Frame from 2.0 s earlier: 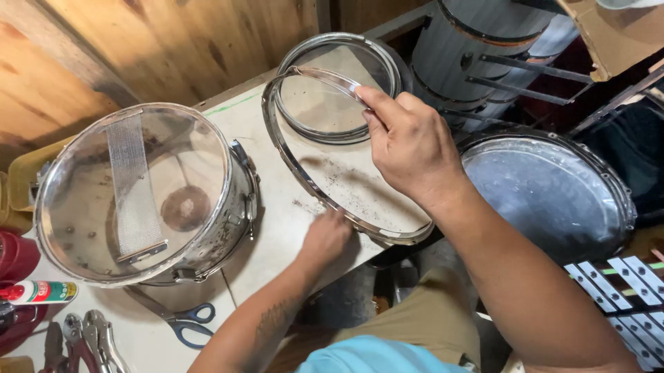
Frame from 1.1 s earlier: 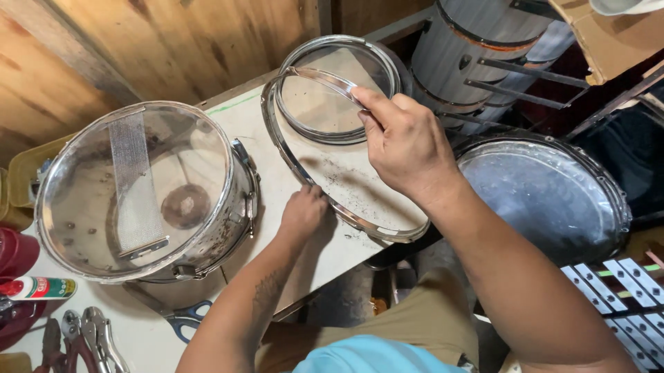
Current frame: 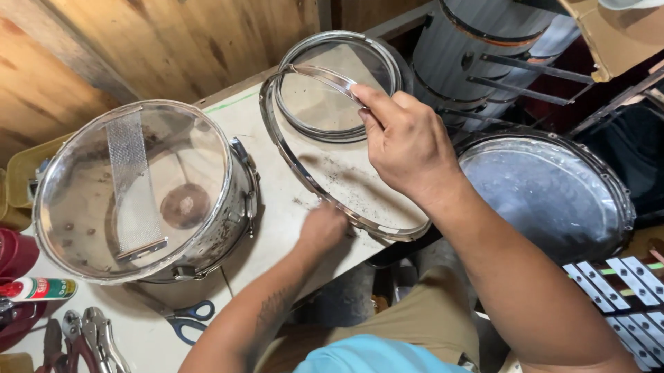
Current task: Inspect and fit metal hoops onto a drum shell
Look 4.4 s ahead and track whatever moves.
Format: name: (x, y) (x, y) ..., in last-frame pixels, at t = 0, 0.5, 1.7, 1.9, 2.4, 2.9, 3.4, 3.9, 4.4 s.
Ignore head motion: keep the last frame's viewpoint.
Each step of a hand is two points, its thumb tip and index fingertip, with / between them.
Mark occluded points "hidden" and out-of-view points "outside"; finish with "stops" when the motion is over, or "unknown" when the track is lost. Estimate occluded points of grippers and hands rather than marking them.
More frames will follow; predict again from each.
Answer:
chrome drum hoop: (345, 153) (341, 150) (346, 169) (352, 165) (364, 162) (362, 156) stops
left hand: (342, 223)/(338, 224) (334, 213)/(330, 212) (318, 225)/(319, 227) (324, 229)/(324, 229) (340, 233)/(343, 229) (342, 234)/(343, 219) (331, 220)/(331, 204) (338, 225)/(336, 210) (332, 213)/(330, 203)
right hand: (363, 111)/(352, 94) (360, 113)/(348, 93) (388, 135)/(378, 121) (390, 131)/(376, 107) (392, 127)/(382, 94) (387, 120)/(375, 85) (396, 108)/(382, 73) stops

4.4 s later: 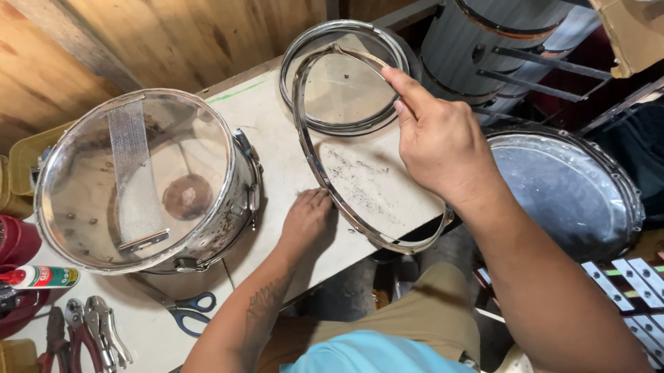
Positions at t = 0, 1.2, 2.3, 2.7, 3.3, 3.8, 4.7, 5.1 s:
chrome drum hoop: (370, 149) (367, 155) (352, 153) (363, 157) (360, 158) (356, 157) (348, 161) (341, 143)
left hand: (334, 208)/(332, 198) (348, 231)/(345, 236) (310, 214)/(315, 204) (307, 226)/(313, 214) (346, 242)/(351, 232) (342, 237)/(348, 227) (358, 247)/(357, 242) (335, 223)/(333, 220)
right hand: (401, 106)/(387, 67) (399, 113)/(386, 73) (407, 164)/(412, 115) (442, 152)/(452, 122) (432, 159)/(432, 133) (422, 153)/(423, 127) (414, 162)/(414, 136) (368, 137)/(400, 73)

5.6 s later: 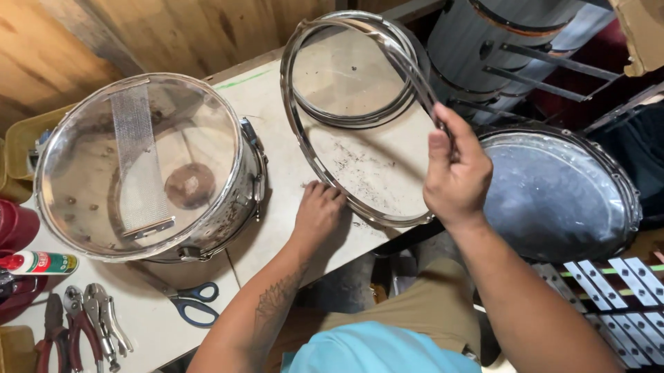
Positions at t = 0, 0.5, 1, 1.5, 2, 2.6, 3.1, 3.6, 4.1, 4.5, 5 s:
left hand: (345, 204)/(348, 202) (359, 221)/(366, 221) (349, 214)/(353, 214) (350, 212)/(350, 215) (342, 204)/(341, 202) (345, 210)/(350, 208) (353, 216)/(357, 221) (350, 216)/(358, 222) (366, 224)/(376, 225) (370, 231)/(376, 229) (343, 207)/(340, 210)
right hand: (440, 130)/(440, 107) (452, 148)/(455, 127) (448, 151)/(451, 131) (445, 154)/(448, 132) (439, 162)/(475, 122) (440, 124)/(440, 97) (459, 147)/(461, 124) (454, 155)/(458, 133) (449, 156)/(452, 133) (453, 158)/(455, 136) (445, 161)/(448, 136)

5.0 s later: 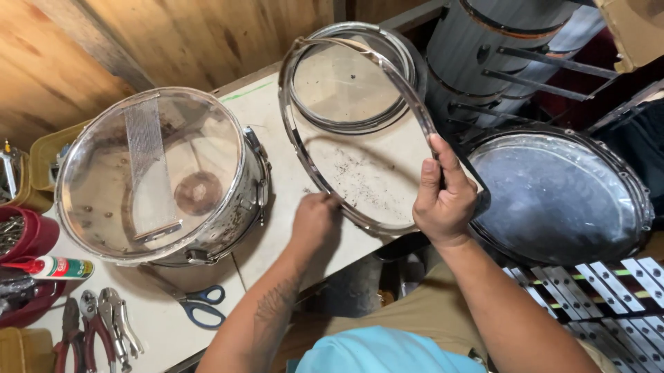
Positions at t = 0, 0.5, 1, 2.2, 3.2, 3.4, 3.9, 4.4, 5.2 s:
chrome drum hoop: (359, 136) (361, 137) (353, 137) (362, 133) (358, 133) (358, 134) (354, 136) (351, 136) (322, 129)
left hand: (344, 212)/(341, 214) (358, 231)/(364, 225) (336, 202)/(337, 199) (358, 224)/(365, 223) (356, 222)/(361, 223) (339, 215)/(336, 209) (346, 214)/(346, 219) (360, 227)/(363, 223) (323, 194)/(320, 189)
right hand: (434, 161)/(436, 137) (444, 169)/(448, 148) (393, 115)/(389, 89) (446, 158)/(440, 146) (441, 161)/(437, 150) (442, 161)/(435, 149) (435, 167)/(433, 155) (431, 171)/(429, 159) (356, 99)/(353, 81)

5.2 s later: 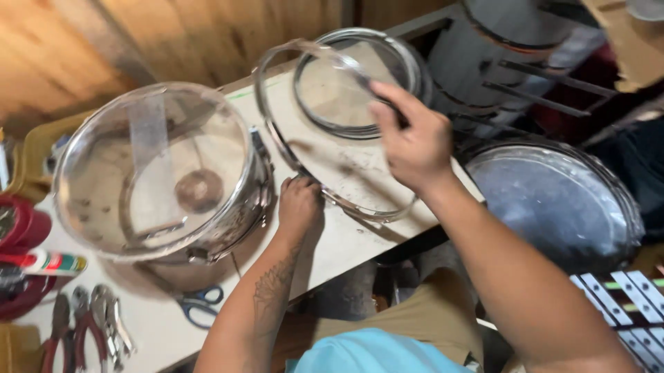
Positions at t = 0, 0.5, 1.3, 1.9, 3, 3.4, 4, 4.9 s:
chrome drum hoop: (338, 131) (363, 133) (355, 138) (349, 141) (345, 145) (348, 145) (350, 144) (346, 137)
left hand: (326, 196)/(323, 191) (340, 223)/(344, 216) (346, 231)/(351, 232) (362, 235)/(359, 234) (370, 241)/(364, 241) (362, 235)/(356, 235) (338, 217)/(335, 218) (331, 215)/(336, 215)
right hand: (375, 102)/(372, 84) (447, 143)/(444, 124) (424, 157)/(424, 137) (413, 159)/(412, 138) (408, 160)/(404, 139) (409, 157)/(407, 135) (414, 157)/(412, 134) (414, 151)/(412, 131)

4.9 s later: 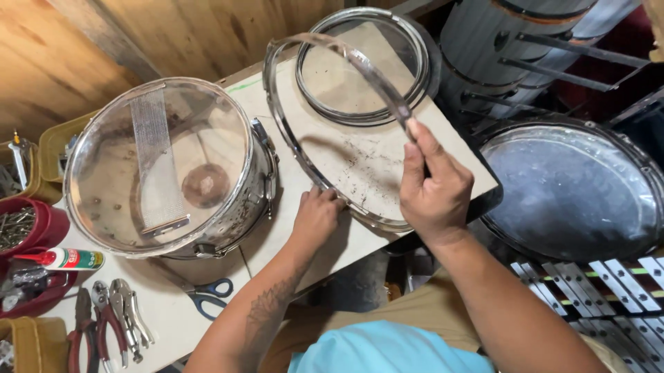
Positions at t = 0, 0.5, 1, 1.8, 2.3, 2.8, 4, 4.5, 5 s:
chrome drum hoop: (342, 132) (340, 131) (340, 131) (344, 134) (356, 139) (371, 134) (390, 142) (382, 193) (360, 205)
small dark abrasive pad: hidden hidden hidden hidden hidden hidden (371, 239) (334, 232) (318, 221)
left hand: (337, 208)/(343, 208) (362, 227)/(370, 227) (344, 215)/(346, 214) (356, 227)/(364, 221) (345, 215)/(352, 215) (361, 228)/(369, 226) (383, 242)/(379, 232) (330, 237)/(337, 224) (317, 227)/(322, 216)
right hand: (415, 144)/(413, 122) (413, 143)/(411, 120) (413, 143)/(411, 121) (429, 160)/(430, 139) (425, 122)/(419, 92) (461, 136)/(458, 112) (455, 193)/(475, 170) (413, 264)/(408, 265) (388, 281)/(382, 287)

